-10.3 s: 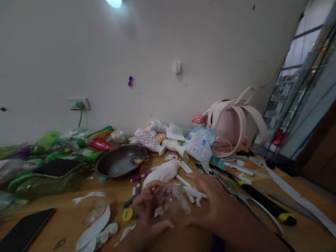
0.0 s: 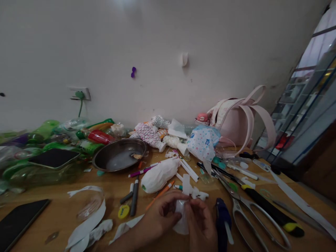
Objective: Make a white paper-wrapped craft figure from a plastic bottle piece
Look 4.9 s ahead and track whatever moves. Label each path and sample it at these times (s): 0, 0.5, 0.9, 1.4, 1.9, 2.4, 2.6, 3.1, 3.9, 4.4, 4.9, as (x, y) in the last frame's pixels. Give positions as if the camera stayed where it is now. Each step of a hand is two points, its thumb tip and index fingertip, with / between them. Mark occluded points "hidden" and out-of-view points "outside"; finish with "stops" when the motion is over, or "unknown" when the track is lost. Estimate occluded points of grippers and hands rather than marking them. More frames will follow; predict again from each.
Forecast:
left hand: (179, 218)/(188, 199) (179, 220)/(188, 197) (173, 225)/(189, 201) (172, 220)/(186, 194) (173, 220)/(188, 197) (182, 207)/(183, 190) (183, 206)/(182, 191) (182, 206)/(181, 194) (181, 205)/(184, 196) (181, 209)/(184, 197) (180, 205)/(182, 194)
right hand: (189, 205)/(192, 203) (186, 207)/(189, 206) (185, 208)/(186, 207) (186, 208)/(191, 206) unknown

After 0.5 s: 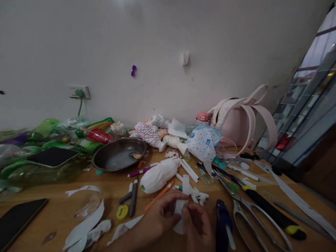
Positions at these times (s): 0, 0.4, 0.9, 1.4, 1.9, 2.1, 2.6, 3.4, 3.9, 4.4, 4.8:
short white paper strip: (182, 210) (178, 216) (178, 209) (178, 211) (180, 212) (179, 212) (180, 214) (178, 213) (179, 214) (178, 211) (176, 207)
left hand: (178, 222)/(187, 199) (173, 227)/(189, 202) (171, 221)/(186, 195) (172, 221)/(187, 198) (181, 208)/(183, 191) (183, 208)/(182, 192) (182, 208)/(181, 195) (181, 206)/(183, 198) (181, 210)/(184, 198) (180, 207)/(181, 195) (178, 206)/(182, 196)

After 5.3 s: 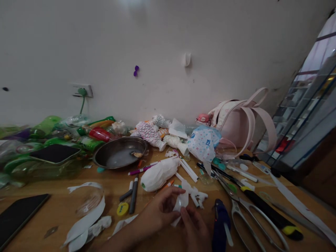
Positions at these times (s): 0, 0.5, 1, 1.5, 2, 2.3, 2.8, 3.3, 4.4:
short white paper strip: (181, 205) (182, 202) (181, 206) (184, 204) (180, 202) (180, 197) (178, 198) (177, 198) (175, 194)
left hand: (182, 216)/(184, 194) (184, 217)/(179, 225) (183, 208)/(176, 202) (185, 215)/(176, 214) (184, 208)/(176, 212) (184, 208)/(178, 211) (185, 211)/(179, 212) (186, 212)/(181, 212) (181, 196)/(176, 202)
right hand: (184, 208)/(183, 209) (182, 208)/(183, 210) (185, 209)/(184, 208) (182, 208)/(184, 209) (180, 208)/(181, 204) (181, 210)/(180, 211) (185, 206)/(185, 211) (181, 207)/(180, 210) (179, 207)/(176, 214)

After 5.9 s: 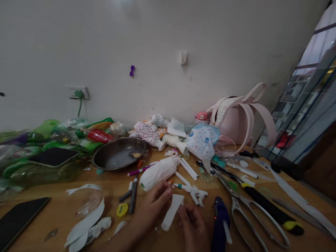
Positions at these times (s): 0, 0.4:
left hand: (173, 190)/(171, 197) (184, 206)/(181, 211)

